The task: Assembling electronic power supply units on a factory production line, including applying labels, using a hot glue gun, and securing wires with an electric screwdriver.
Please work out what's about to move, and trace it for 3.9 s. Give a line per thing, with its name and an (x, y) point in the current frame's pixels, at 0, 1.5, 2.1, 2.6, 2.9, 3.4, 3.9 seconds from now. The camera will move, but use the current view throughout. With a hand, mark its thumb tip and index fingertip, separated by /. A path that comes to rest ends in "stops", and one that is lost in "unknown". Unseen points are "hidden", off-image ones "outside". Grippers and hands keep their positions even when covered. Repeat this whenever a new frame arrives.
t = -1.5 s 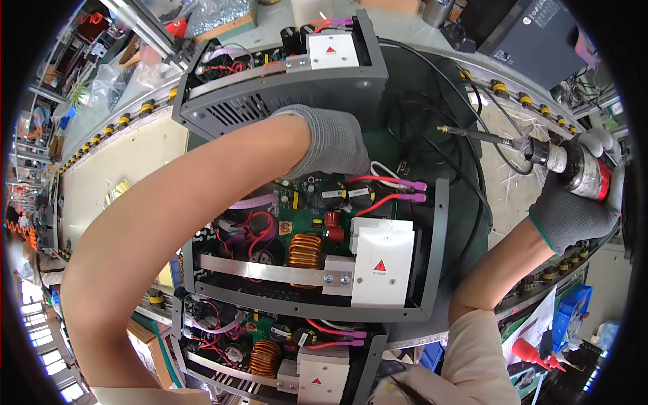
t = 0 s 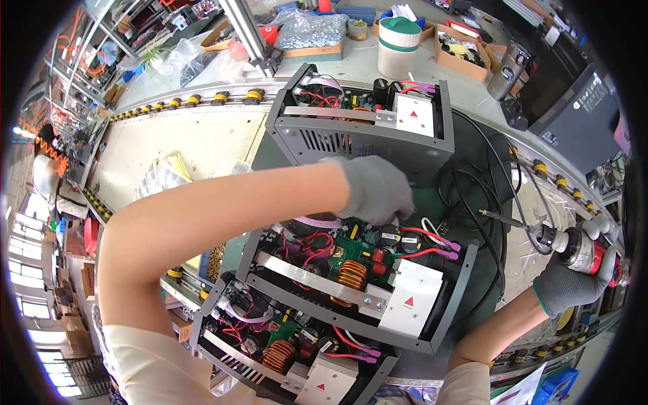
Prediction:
red electric screwdriver: (581, 251) (579, 252) (575, 246) (568, 238) (572, 233) (552, 194) (549, 183)
left hand: (391, 224)/(393, 217) (422, 183)/(430, 189) (409, 218)/(416, 219) (419, 225)/(425, 218) (420, 229)/(428, 218) stops
right hand: (607, 255)/(606, 228) (609, 256)/(611, 231) (608, 249)/(607, 219) (604, 234)/(602, 204) (603, 217)/(606, 192) (575, 163)/(558, 140) (564, 150)/(549, 128)

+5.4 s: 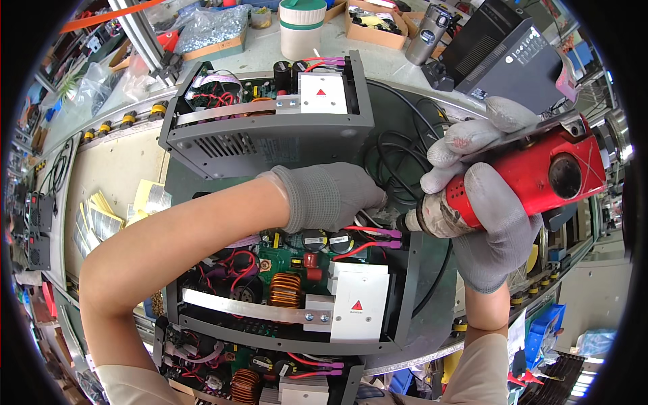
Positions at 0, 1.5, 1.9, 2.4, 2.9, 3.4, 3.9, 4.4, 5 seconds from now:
red electric screwdriver: (496, 187) (561, 172) (568, 194) (569, 204) (567, 211) (565, 209) (569, 211) (562, 207) (559, 187)
left hand: (347, 218)/(362, 208) (383, 135)/(391, 151) (384, 133)/(395, 139) (379, 124)/(391, 148) (381, 122)/(387, 147) (380, 126)/(381, 150) (377, 125)/(382, 148) (378, 122)/(379, 146) (346, 193)/(325, 186)
right hand: (477, 168)/(479, 99) (597, 164)/(600, 121) (603, 200)/(613, 151) (605, 212)/(616, 160) (598, 217)/(616, 162) (600, 220)/(614, 166) (599, 224)/(614, 175) (595, 217)/(612, 163) (589, 177)/(581, 125)

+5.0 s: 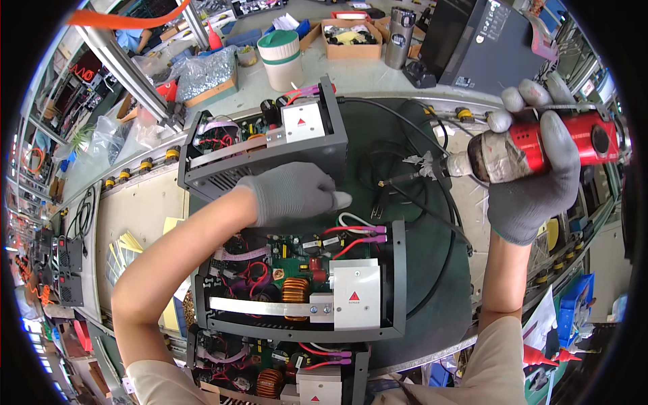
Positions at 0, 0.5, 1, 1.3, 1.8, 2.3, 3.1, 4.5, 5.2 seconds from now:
red electric screwdriver: (524, 151) (499, 152) (488, 140) (487, 135) (458, 136) (446, 133) (430, 135) (424, 160) (424, 139)
left hand: (340, 203)/(324, 200) (340, 211)/(338, 208) (347, 217)/(345, 217) (348, 218)/(350, 216) (348, 224)/(349, 218) (350, 228)/(350, 218) (350, 227)/(358, 217) (342, 227)/(348, 223) (331, 209)/(338, 200)
right hand: (553, 129)/(535, 80) (524, 123)/(513, 78) (516, 112)/(500, 66) (511, 105)/(494, 66) (457, 107)/(434, 81) (433, 104)/(418, 73) (412, 107)/(403, 76) (361, 197)/(352, 126) (415, 105)/(404, 69)

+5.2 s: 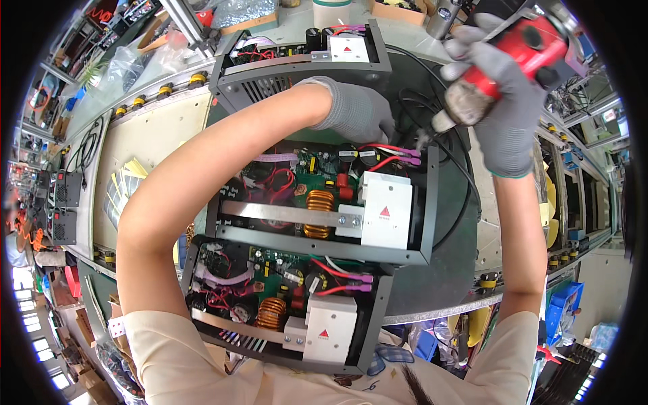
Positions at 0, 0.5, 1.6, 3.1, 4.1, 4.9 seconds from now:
red electric screwdriver: (486, 81) (540, 311) (537, 319) (537, 323) (533, 300) (527, 268)
open grey power supply unit: (324, 200) (322, 189) (327, 140) stops
left hand: (377, 136)/(382, 131) (302, 241)/(321, 196) (356, 240)/(369, 222) (361, 248)/(353, 269) (320, 226)/(300, 224) (321, 235)/(329, 238)
right hand: (488, 52)/(477, 28) (567, 314)/(590, 256) (561, 331)/(598, 279) (558, 334)/(594, 288) (562, 314)/(584, 268) (565, 277)/(574, 219)

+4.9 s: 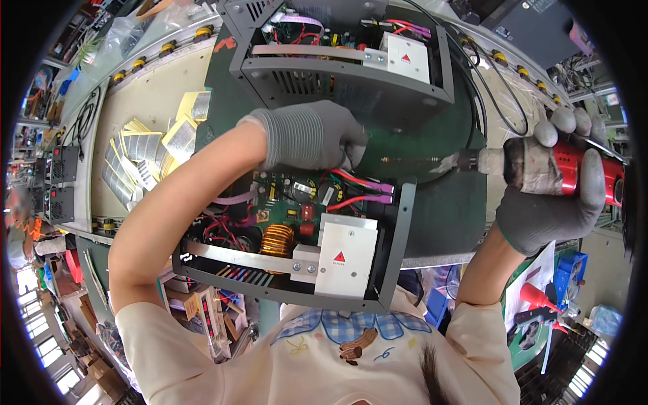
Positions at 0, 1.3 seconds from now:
red electric screwdriver: (557, 170) (546, 158)
left hand: (337, 155)/(346, 160) (352, 163)/(347, 165)
right hand: (595, 173)/(589, 122) (571, 144)/(575, 111)

